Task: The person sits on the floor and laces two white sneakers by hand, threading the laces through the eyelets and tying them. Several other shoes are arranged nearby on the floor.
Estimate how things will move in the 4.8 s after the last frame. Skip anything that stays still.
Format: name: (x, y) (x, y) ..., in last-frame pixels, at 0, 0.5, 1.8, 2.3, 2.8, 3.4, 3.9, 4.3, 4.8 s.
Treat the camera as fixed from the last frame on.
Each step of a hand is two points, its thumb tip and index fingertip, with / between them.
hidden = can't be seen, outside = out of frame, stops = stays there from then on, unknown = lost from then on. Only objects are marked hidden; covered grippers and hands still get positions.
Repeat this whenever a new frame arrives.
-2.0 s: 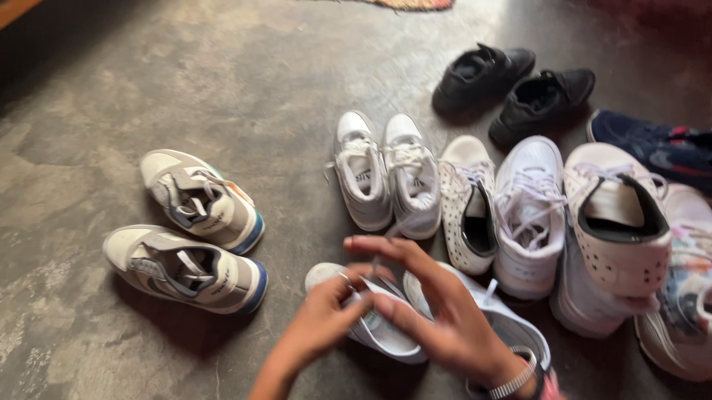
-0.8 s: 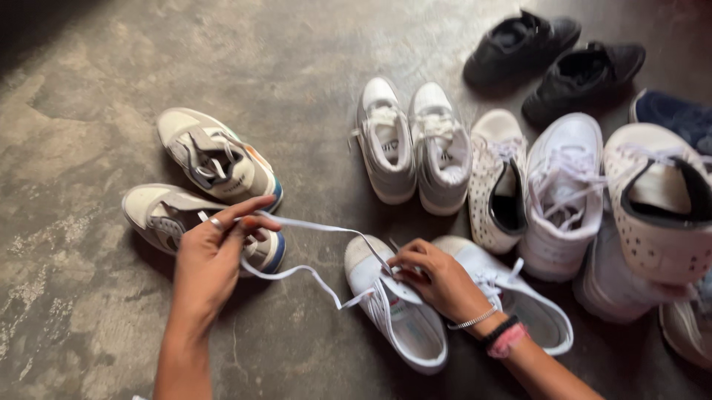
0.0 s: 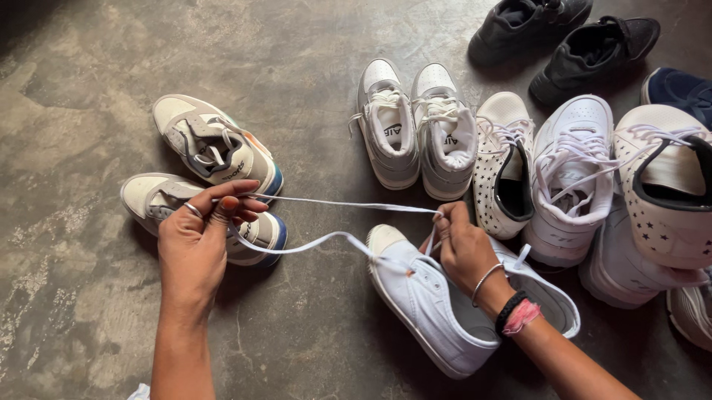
white canvas sneaker: (428, 302) (379, 286) (408, 279) (392, 271) (397, 270) (402, 259) (389, 261) stops
white shoelace: (323, 217) (200, 246) (344, 251) (448, 231) (476, 241) (465, 289) (351, 221) (356, 205) (398, 240)
left hand: (232, 201)/(253, 181) (49, 205)/(69, 209) (417, 292)/(377, 266) (374, 258)/(377, 248) (391, 264)/(386, 252) (442, 275)/(433, 253) (326, 199)/(334, 193) (273, 163)/(291, 168) (390, 216)/(398, 201)
right hand: (438, 218)/(441, 218) (411, 292)/(396, 252) (411, 240)/(412, 239) (635, 146)/(602, 166) (700, 134)/(675, 161) (692, 201)/(694, 231) (428, 231)/(419, 217) (414, 240)/(415, 235) (422, 234)/(419, 252)

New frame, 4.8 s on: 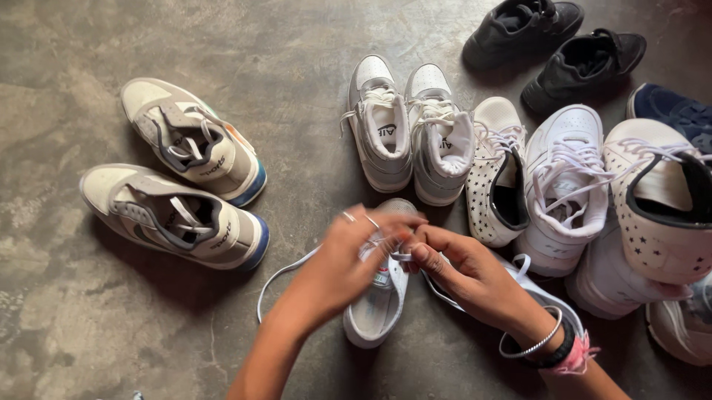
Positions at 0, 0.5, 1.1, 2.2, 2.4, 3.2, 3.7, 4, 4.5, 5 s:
white shoelace: (395, 253) (397, 225) (431, 269) (379, 262) (384, 262) (387, 256) (316, 245) (296, 249) (288, 270) (321, 257)
left hand: (389, 228)/(397, 212) (308, 217)/(316, 230) (385, 263)/(380, 264) (370, 264)/(370, 261) (372, 268)/(371, 264) (372, 261)/(362, 260) (151, 191)/(150, 195) (126, 205)/(105, 196) (365, 276)/(365, 259) (366, 268)/(362, 284)
right hand: (420, 249)/(413, 267) (455, 215)/(449, 235) (396, 275)/(392, 252) (386, 283)/(398, 281) (386, 279)/(401, 278) (382, 281)/(400, 252) (380, 292)/(416, 213) (379, 291)/(414, 211) (390, 273)/(396, 258) (384, 282)/(387, 264)

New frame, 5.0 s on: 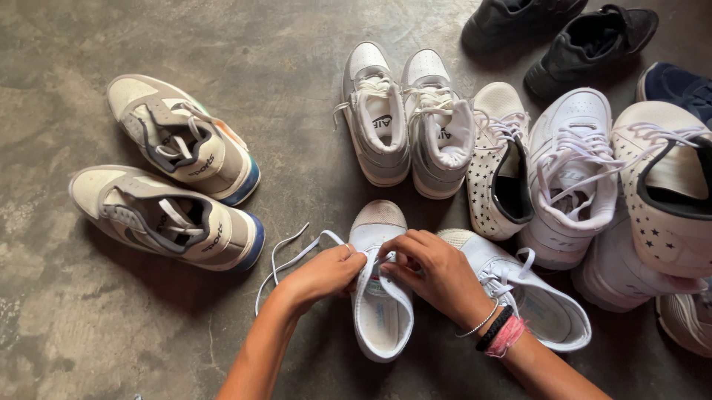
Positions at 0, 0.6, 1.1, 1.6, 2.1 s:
white shoelace: (311, 247) (311, 247) (352, 250) (336, 266) (401, 237)
left hand: (365, 259)/(361, 274) (366, 266)/(356, 265) (334, 242)/(334, 240) (351, 227)/(336, 232) (363, 223)/(373, 209)
right hand: (382, 272)/(384, 253) (393, 255)/(399, 256) (379, 289)/(401, 239) (382, 268)/(392, 236) (455, 227)/(445, 228)

